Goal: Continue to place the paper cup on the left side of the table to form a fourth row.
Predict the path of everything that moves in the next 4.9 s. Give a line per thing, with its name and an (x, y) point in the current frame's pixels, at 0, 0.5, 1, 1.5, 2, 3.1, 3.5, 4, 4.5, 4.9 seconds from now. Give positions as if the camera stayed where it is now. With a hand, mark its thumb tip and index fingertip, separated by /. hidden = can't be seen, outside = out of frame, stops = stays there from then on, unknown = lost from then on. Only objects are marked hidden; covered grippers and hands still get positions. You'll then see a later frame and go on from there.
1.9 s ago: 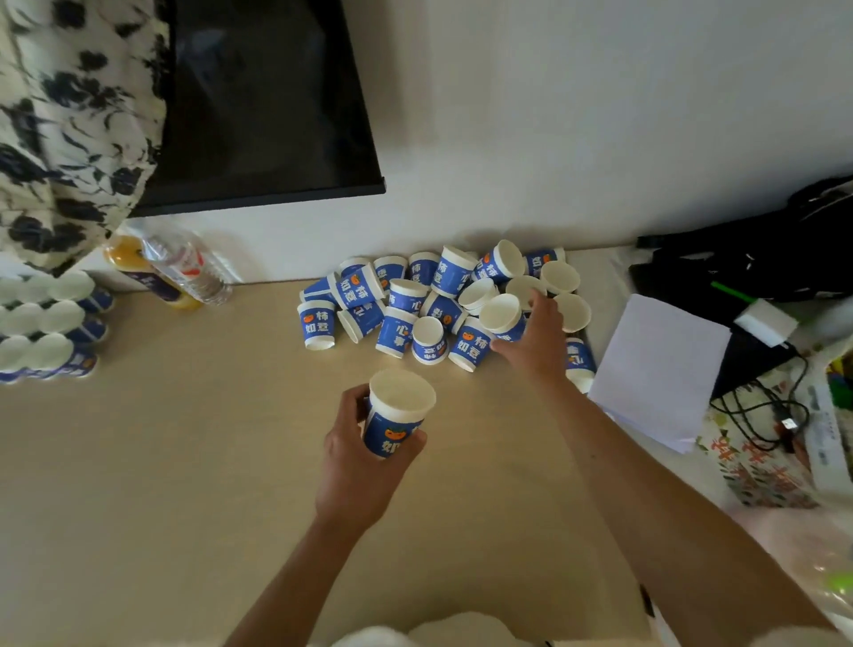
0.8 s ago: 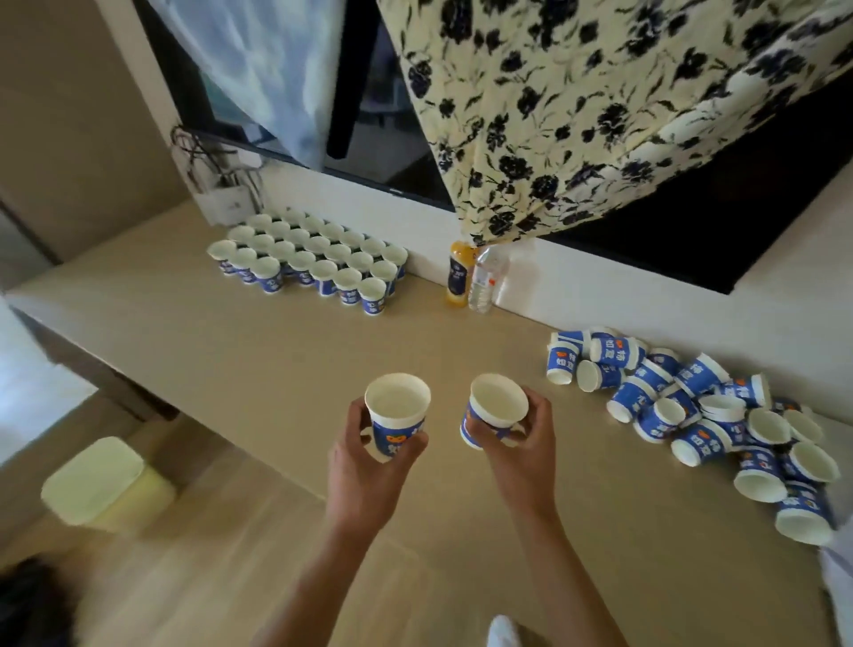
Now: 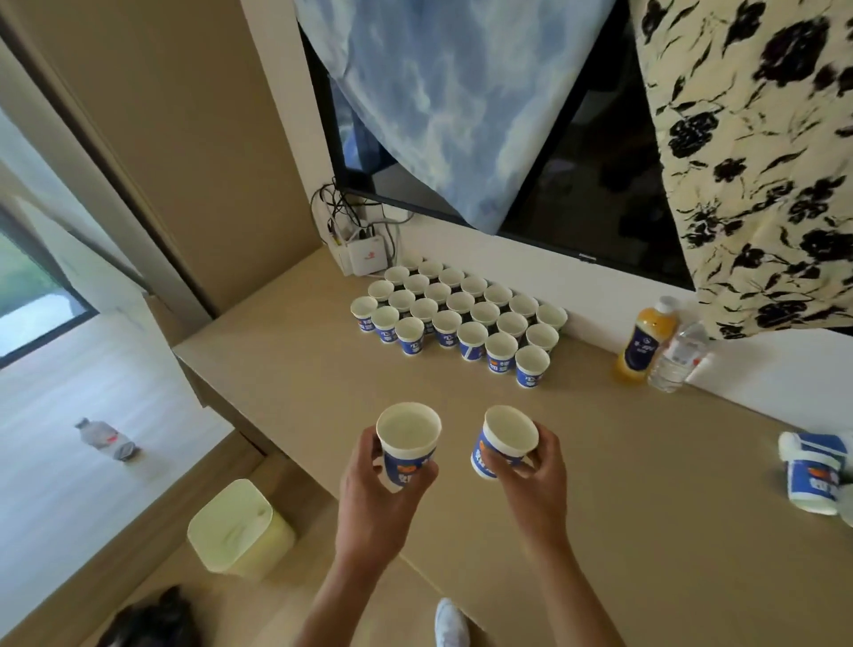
blue and white paper cup: (408, 442) (380, 367) (379, 345) (370, 341) (372, 338) (460, 366) stops
blue and white paper cup: (504, 442) (448, 379) (431, 347) stops
left hand: (432, 469)/(406, 433) (397, 387)/(379, 357) (387, 362)/(377, 336) (376, 357)/(368, 334) (377, 352)/(372, 330) (394, 377)/(395, 348) (391, 371)/(390, 344) (410, 382)/(413, 357) (505, 434)/(511, 404) (647, 595)/(646, 545)
right hand: (481, 453)/(516, 422) (430, 391)/(459, 372) (418, 358)/(442, 342) (422, 357)/(452, 348) (423, 369)/(457, 363) (442, 367)/(466, 361) (443, 366)/(466, 357) (458, 405)/(495, 400) (534, 451)/(576, 455) outside

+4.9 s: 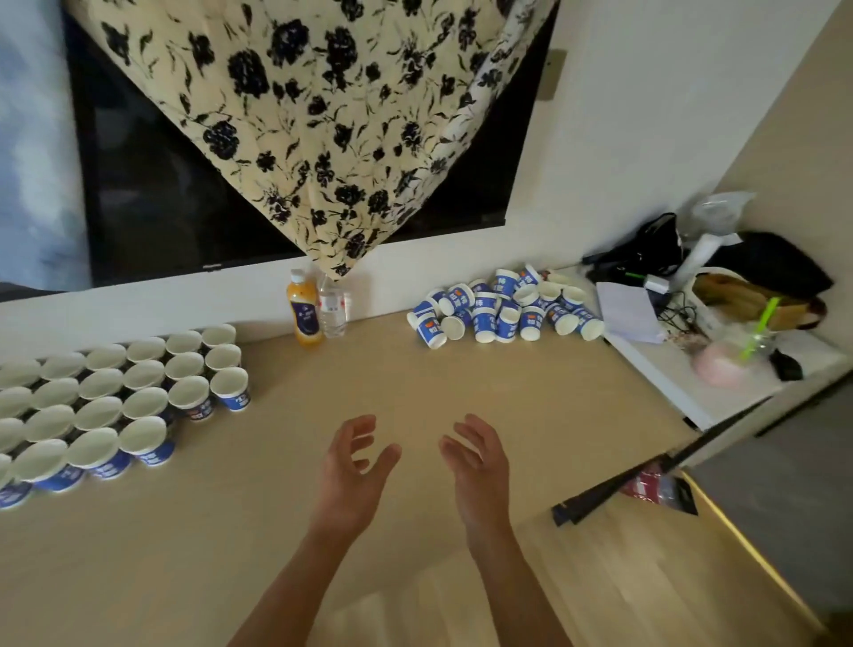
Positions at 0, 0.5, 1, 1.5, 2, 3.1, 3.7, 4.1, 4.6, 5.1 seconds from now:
blue and white paper cup: (507, 323) (507, 323) (507, 323) (509, 318) (507, 340) (527, 327) (536, 334) (526, 331) (430, 427) (279, 518)
blue and white paper cup: (530, 323) (530, 323) (530, 323) (530, 323) (530, 323) (529, 323) (530, 334) (533, 329) (454, 404) (342, 465)
left hand: (395, 447)/(377, 422) (482, 412)/(470, 392) (512, 362)/(502, 347) (527, 340)/(516, 329) (530, 341)/(514, 336) (549, 329)/(520, 320) (551, 348)/(529, 329) (546, 341)/(511, 331) (454, 432)/(404, 421) (316, 514)/(256, 512)
right hand: (443, 443)/(464, 419) (515, 438)/(525, 420) (540, 372)/(547, 356) (511, 325)/(515, 302) (515, 336)/(503, 317) (523, 316)/(539, 329) (526, 324)/(538, 332) (534, 336)/(536, 320) (456, 428)/(453, 389) (340, 493)/(340, 446)

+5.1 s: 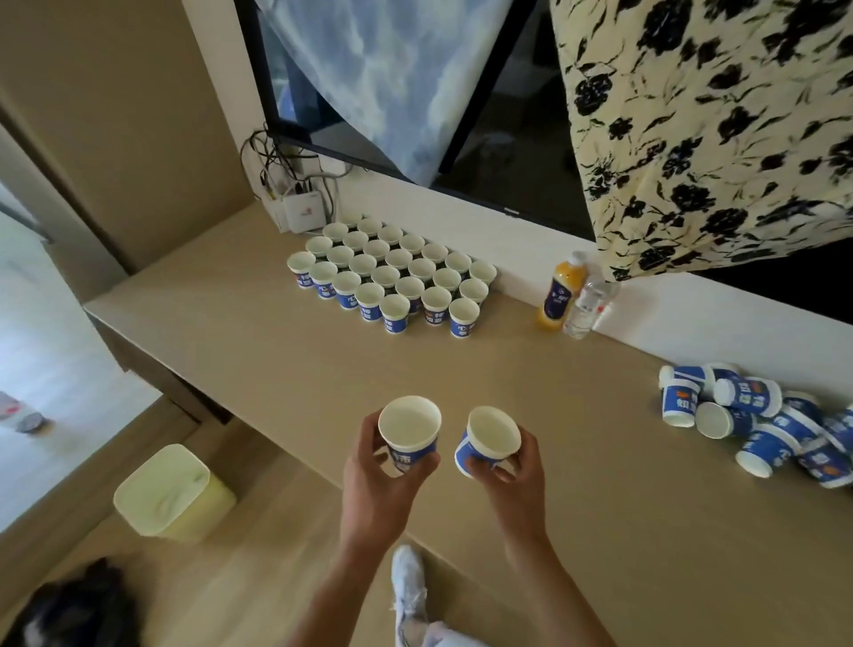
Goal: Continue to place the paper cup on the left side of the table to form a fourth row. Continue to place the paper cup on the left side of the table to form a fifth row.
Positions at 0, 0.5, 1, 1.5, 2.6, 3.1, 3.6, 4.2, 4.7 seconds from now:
blue and white paper cup: (411, 432) (372, 334) (364, 318) (365, 310) (454, 336) stops
blue and white paper cup: (486, 442) (428, 356) (423, 327) stops
left hand: (437, 456)/(404, 414) (390, 356)/(370, 321) (373, 335)/(364, 309) (372, 326)/(365, 303) (394, 349)/(388, 317) (393, 347)/(386, 316) (410, 348)/(402, 319) (473, 425)/(468, 391) (608, 541)/(599, 499)
right hand: (467, 461)/(497, 426) (413, 373)/(436, 355) (409, 340)/(433, 329) (411, 338)/(437, 322) (439, 345)/(465, 332) (439, 347)/(464, 333) (454, 376)/(486, 363) (507, 417)/(537, 408) (612, 537)/(642, 526)

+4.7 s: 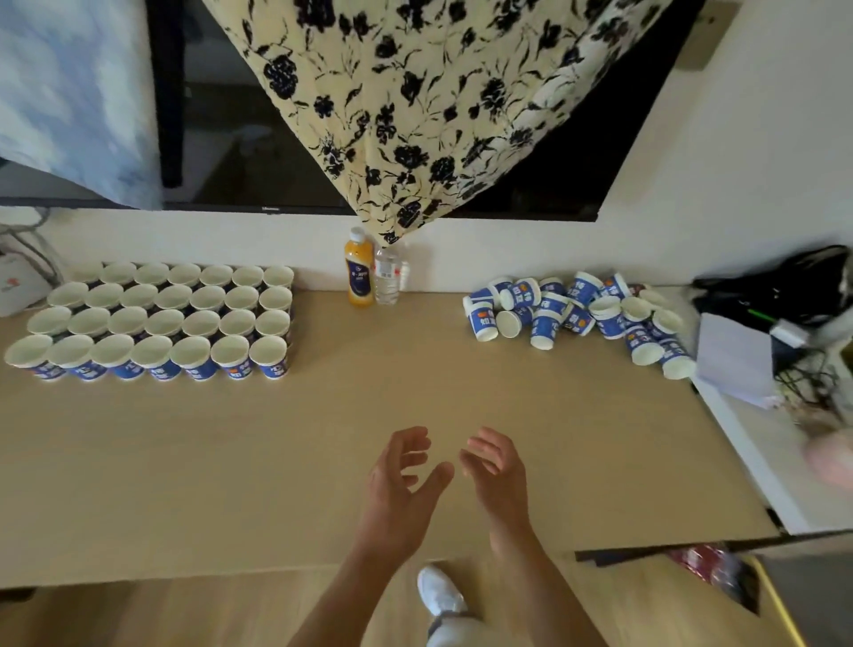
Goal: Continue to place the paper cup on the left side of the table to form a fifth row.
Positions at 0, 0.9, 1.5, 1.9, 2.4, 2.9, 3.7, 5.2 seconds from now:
blue and white paper cup: (520, 295) (517, 294) (507, 296) (505, 349) (470, 366) (436, 403) (196, 522) outside
blue and white paper cup: (481, 320) (481, 320) (481, 320) (481, 320) (474, 318) (475, 358) (296, 453) (27, 410)
left hand: (448, 464)/(430, 436) (545, 372)/(533, 356) (550, 355)/(529, 341) (529, 352)/(503, 342) (495, 369)/(466, 353) (463, 406)/(428, 390) (242, 514)/(184, 509) outside
right hand: (461, 456)/(478, 433) (527, 299)/(541, 291) (526, 299)/(526, 300) (526, 342)/(526, 338) (465, 337)/(469, 305) (475, 371)/(480, 331) (289, 489)/(295, 431) (4, 437)/(43, 397)

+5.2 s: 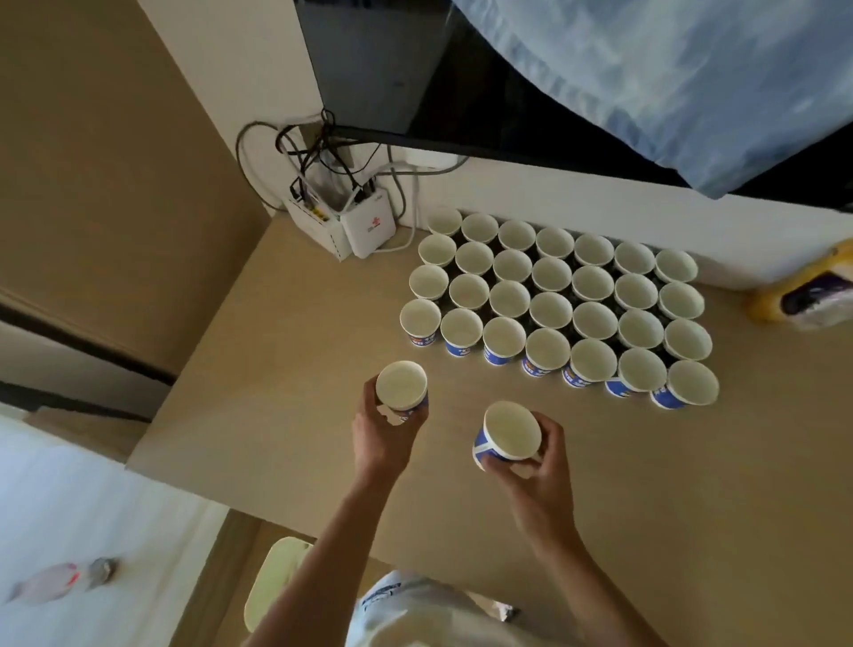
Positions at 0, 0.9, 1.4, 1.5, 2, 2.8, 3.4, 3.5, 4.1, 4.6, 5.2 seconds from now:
blue and white paper cup: (403, 390) (409, 362) (410, 360) (410, 361) (412, 358) (412, 358) (412, 358) (412, 358) (412, 358) hidden hidden
blue and white paper cup: (507, 435) (474, 426) (470, 420) (472, 415) (462, 377) (456, 372) (457, 370) (457, 370) (457, 370) hidden hidden
left hand: (427, 405)/(395, 379) (418, 385)/(399, 349) (420, 388)/(401, 346) (419, 395)/(397, 351) (396, 441)/(372, 398) (390, 437)/(371, 401) (435, 453)/(425, 420) (461, 451)/(453, 420) outside/(839, 586) outside outside
right hand: (481, 459)/(518, 421) (447, 444)/(491, 417) (444, 438)/(486, 412) (445, 435)/(487, 406) (443, 392)/(476, 365) (441, 387)/(467, 364) (484, 426)/(524, 402) (516, 440)/(560, 420) outside outside outside

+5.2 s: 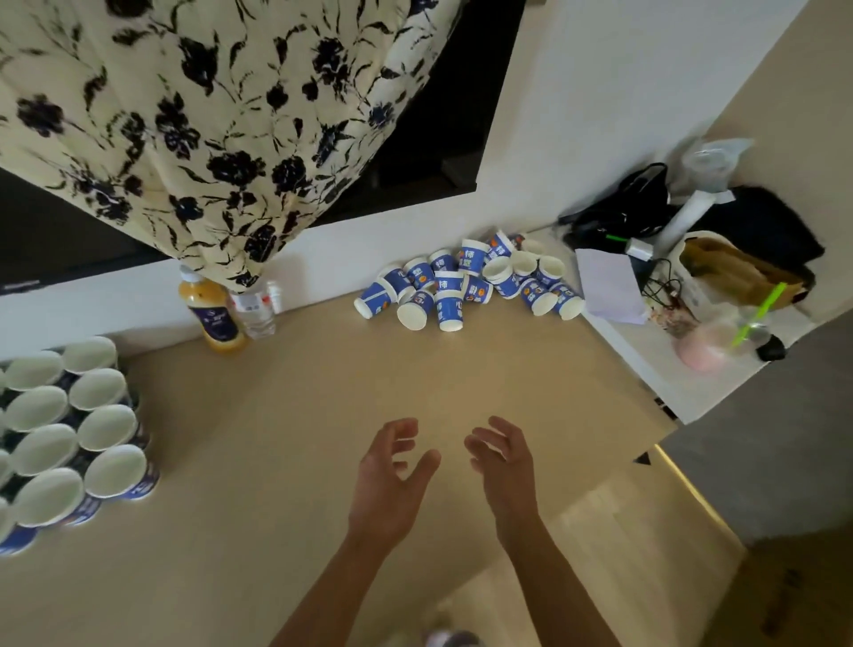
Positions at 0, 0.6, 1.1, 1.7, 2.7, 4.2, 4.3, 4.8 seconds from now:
blue and white paper cup: (449, 311) (449, 311) (453, 313) (478, 350) (451, 372) outside outside outside
blue and white paper cup: (449, 284) (449, 284) (449, 284) (449, 284) (451, 296) (252, 637) outside outside
left hand: (434, 450)/(418, 425) (442, 382)/(428, 367) (447, 391)/(430, 375) (490, 372)/(463, 361) (480, 375)/(440, 360) outside outside outside
right hand: (461, 440)/(484, 422) (451, 313)/(472, 309) (442, 313)/(464, 301) (475, 364)/(486, 333) (436, 299)/(452, 305) outside/(256, 602) outside/(215, 641) outside

